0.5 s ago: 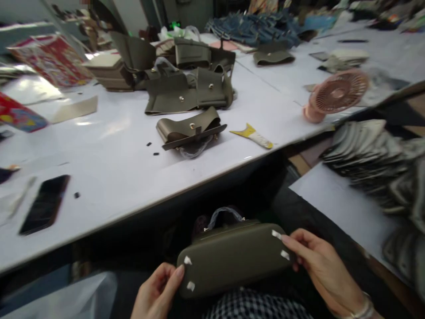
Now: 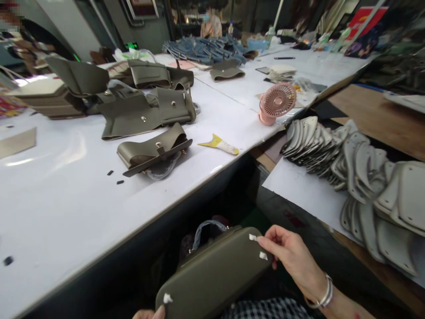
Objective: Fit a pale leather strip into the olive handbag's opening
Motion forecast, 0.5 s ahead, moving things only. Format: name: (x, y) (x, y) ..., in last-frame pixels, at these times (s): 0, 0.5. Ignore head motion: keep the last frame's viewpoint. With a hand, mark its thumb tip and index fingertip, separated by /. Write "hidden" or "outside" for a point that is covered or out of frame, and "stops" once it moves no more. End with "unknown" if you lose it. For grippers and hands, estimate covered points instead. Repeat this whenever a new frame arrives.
right hand: (257, 235)/(265, 247) (258, 235)/(262, 233)

